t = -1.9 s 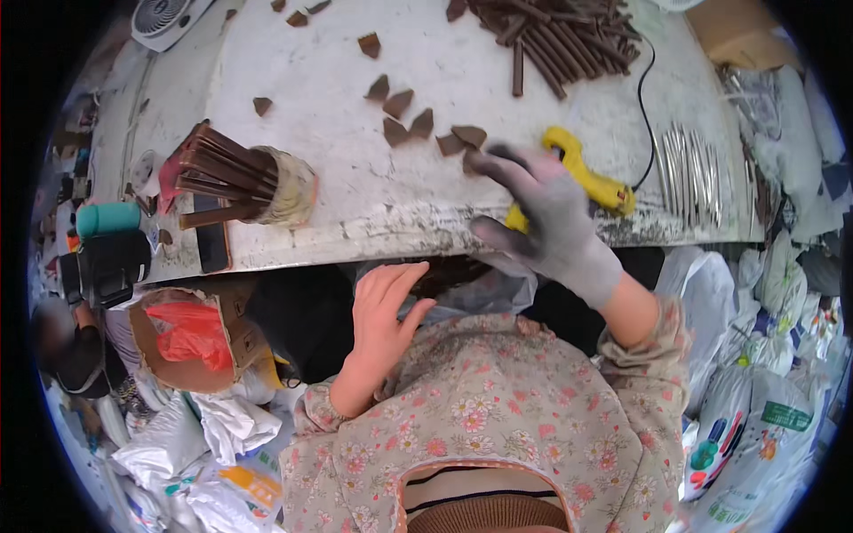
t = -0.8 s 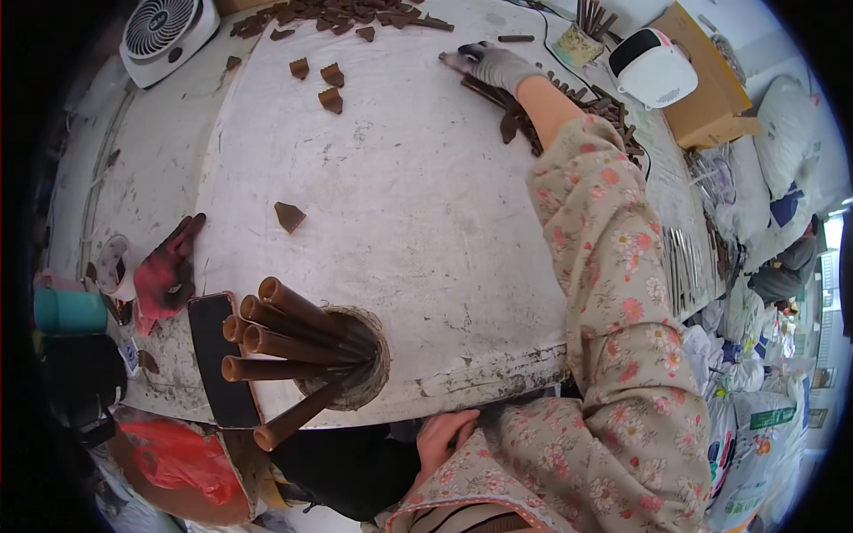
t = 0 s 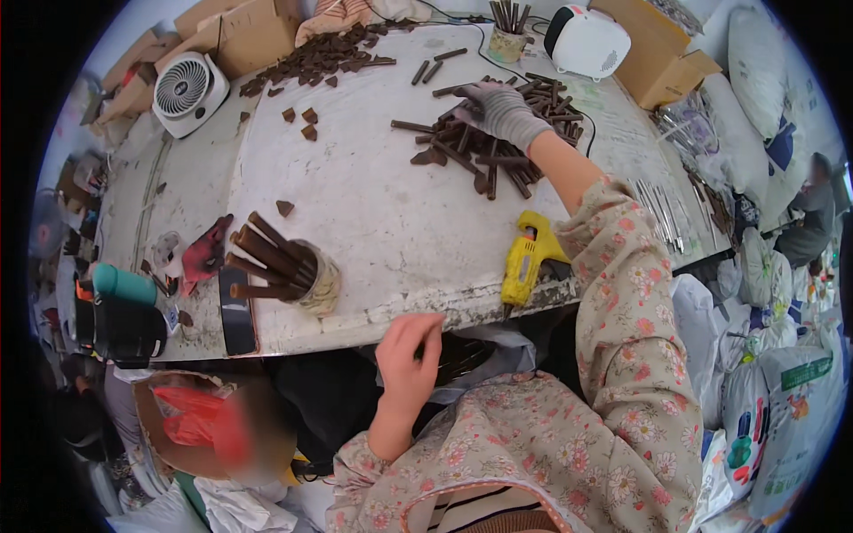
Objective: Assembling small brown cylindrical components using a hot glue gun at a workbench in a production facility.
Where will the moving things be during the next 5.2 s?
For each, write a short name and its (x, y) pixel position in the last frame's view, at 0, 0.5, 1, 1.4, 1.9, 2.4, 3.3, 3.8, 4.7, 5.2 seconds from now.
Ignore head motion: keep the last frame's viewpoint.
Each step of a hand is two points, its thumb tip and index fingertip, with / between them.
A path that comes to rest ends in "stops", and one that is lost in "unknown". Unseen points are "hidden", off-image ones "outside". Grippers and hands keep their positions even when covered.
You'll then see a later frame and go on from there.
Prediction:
stained plastic cup: (313, 277) (313, 277) (313, 277) (313, 277) (313, 277) (313, 277) (495, 37) (506, 47) (509, 58) (509, 58)
stained plastic cup with greenish base: (507, 45) (507, 45) (507, 45) (501, 47) (491, 51) (503, 51) (611, 101) (609, 152) (363, 214) (343, 238)
left hand: (435, 329)/(437, 318) (416, 74)/(405, 65) (445, 90)/(444, 78) (451, 104)/(455, 92) (456, 117)/(456, 104) (291, 303)/(287, 291) (492, 35)/(484, 25) (508, 41)/(508, 36) (341, 248)/(322, 228) (356, 323)/(354, 297)
right hand: (456, 112)/(461, 94) (520, 51)/(529, 38) (517, 10)/(532, 8) (485, 22)/(517, 7) (477, 15)/(485, 12) (499, 39)/(503, 31) (624, 115)/(625, 91) (634, 165)/(626, 142) (360, 242)/(352, 209) (374, 307)/(363, 282)

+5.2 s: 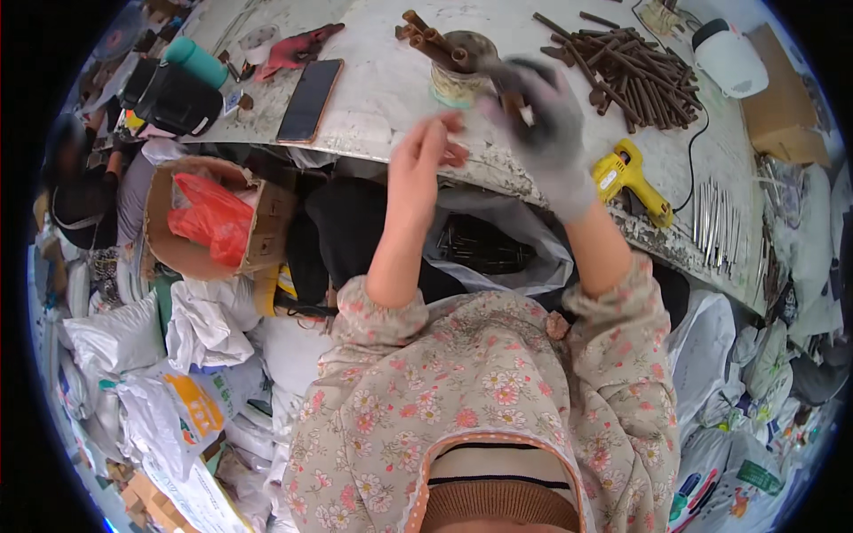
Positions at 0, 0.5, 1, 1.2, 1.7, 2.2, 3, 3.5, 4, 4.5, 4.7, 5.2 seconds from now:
brown tube on metal rod: (512, 107) (542, 215) (557, 254) (556, 254) (590, 137) (571, 144) (579, 140) (584, 138) (576, 148) (571, 147) hidden hidden
left hand: (446, 126)/(452, 110) (522, 240)/(531, 239) (526, 266)/(528, 263) (527, 266)/(529, 262) (573, 109)/(570, 97) (618, 79)/(618, 101) (594, 100)/(607, 113) (618, 73)/(615, 100) (676, 99)/(662, 112) (645, 105)/(635, 128) (634, 103)/(627, 125) (587, 102)/(579, 124)
right hand: (482, 108)/(484, 81) (631, 214)/(603, 177) (664, 191)/(609, 181) (661, 202)/(604, 177) (672, 63)/(623, 96) (621, 96)/(615, 96) (591, 112)/(581, 101) (606, 91)/(582, 90) (597, 94)/(570, 104) (558, 133)/(565, 106) (557, 137)/(558, 109) (507, 156)/(509, 126)

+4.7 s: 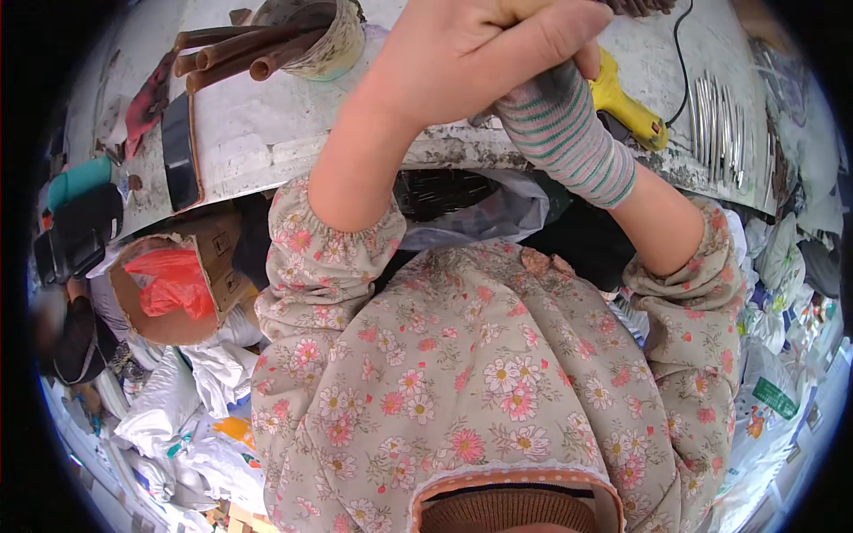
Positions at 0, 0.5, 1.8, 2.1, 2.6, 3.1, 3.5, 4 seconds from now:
brown tube on metal rod: hidden hidden hidden hidden (241, 29) (332, 189) (485, 197) (493, 202)
left hand: (595, 21)/(586, 56) (492, 40)/(493, 71) (252, 102)/(234, 70) (287, 50)/(264, 9) (289, 26)/(253, 18) (303, 227)/(262, 230) (461, 217)/(442, 201) (481, 202)/(484, 198)
right hand: (468, 89)/(455, 46) (398, 150)/(393, 92) (452, 302)/(461, 292) (422, 249)/(423, 226) (422, 181)/(395, 184) (528, 73)/(435, 48) (638, 18)/(587, 66) (595, 61)/(548, 136)

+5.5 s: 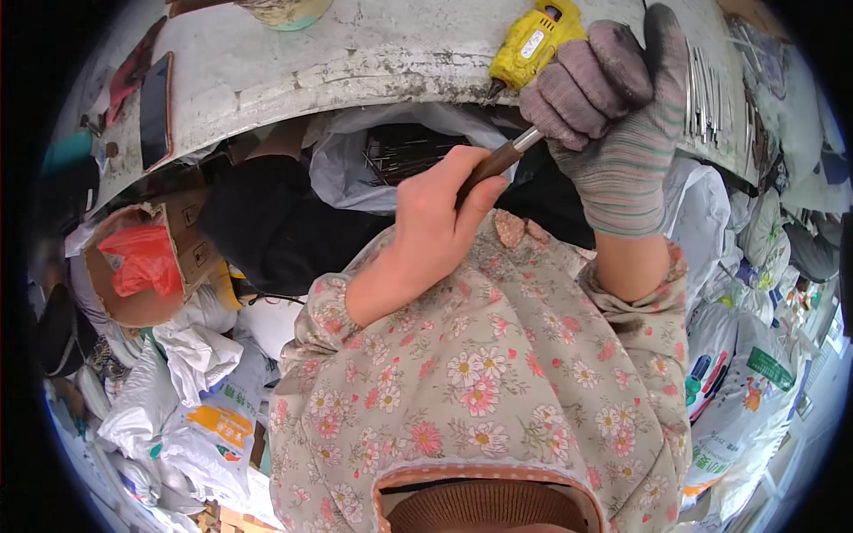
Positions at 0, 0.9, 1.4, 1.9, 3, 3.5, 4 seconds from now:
brown tube on metal rod: (513, 149) (415, 151) hidden hidden hidden hidden hidden
brown tube on metal rod: hidden hidden (256, 45) (485, 106) hidden hidden hidden
brown tube on metal rod: hidden hidden hidden hidden outside (440, 72) (525, 146)
left hand: (504, 184)/(492, 165) (410, 174)/(398, 144) (234, 136)/(290, 89) (464, 142)/(472, 135) (379, 154)/(374, 127) (428, 123)/(458, 113) (501, 178)/(499, 184)
right hand: (672, 21)/(650, 96) outside (287, 83)/(239, 73) outside outside (479, 179)/(487, 86) (682, 37)/(623, 32)

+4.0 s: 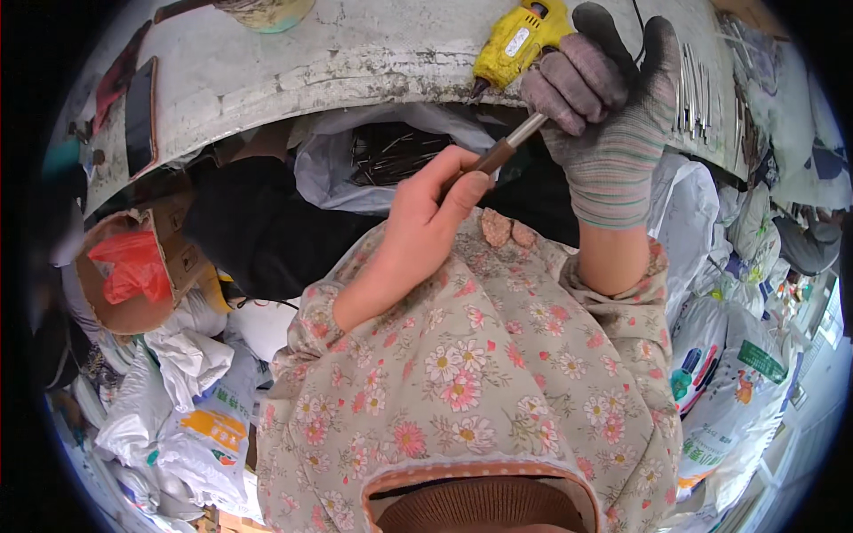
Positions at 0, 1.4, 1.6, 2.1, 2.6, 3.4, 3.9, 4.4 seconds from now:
brown tube on metal rod: (508, 144) hidden hidden (403, 14) (414, 1) outside stops
brown tube on metal rod: (189, 7) (189, 7) (189, 7) (189, 7) (250, 9) (371, 4) hidden hidden
left hand: (484, 177)/(482, 183) outside outside (153, 47)/(105, 83) (198, 83)/(184, 90) (382, 38)/(385, 30) (223, 1)/outside outside
right hand: (671, 32)/(608, 28) outside outside outside outside outside outside (332, 20)/(330, 2)

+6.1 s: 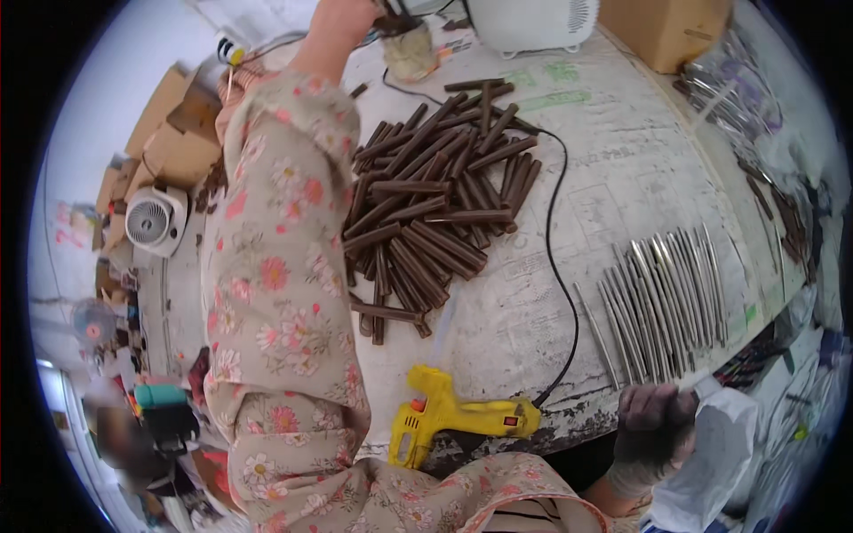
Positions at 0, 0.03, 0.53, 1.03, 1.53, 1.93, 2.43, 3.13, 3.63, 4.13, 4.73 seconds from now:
stained plastic cup: (409, 51) (409, 51) (409, 51) (423, 59) (359, 103) hidden hidden hidden hidden hidden hidden
stained plastic cup with greenish base: (252, 396) (252, 396) (252, 396) (252, 396) (252, 396) (254, 364) (209, 359) stops
yellow hot glue gun: (443, 414) (443, 414) (443, 414) (443, 414) (443, 414) (443, 414) (443, 414) (443, 414) (445, 396) (436, 406) (386, 458)
brown tube: hidden hidden hidden hidden hidden hidden hidden (335, 467) (407, 473) (412, 469) (392, 494)
tapered metal rod: (596, 336) (596, 336) (596, 336) (596, 336) (598, 323) (600, 314) (601, 304) (562, 452) (496, 418) (490, 429) (411, 531)
left hand: (361, 23)/(371, 22) (367, 23)/(375, 21) (379, 23)/(380, 17) (407, 44)/(406, 43) (273, 249)/(259, 239) (253, 388)/(241, 375) (259, 318)/(247, 299) (325, 478)/(329, 451) (401, 480)/(406, 469) (407, 480)/(416, 469) (393, 500)/(396, 487)
right hand: (695, 420)/(672, 397) (693, 422)/(670, 400) (643, 419)/(621, 403) (654, 401)/(633, 395) (669, 393)/(643, 382) (620, 354)/(622, 326) (614, 336)/(634, 318) (525, 409)/(526, 390) (487, 412)/(497, 366) (488, 418)/(488, 381) (424, 515)/(412, 497)

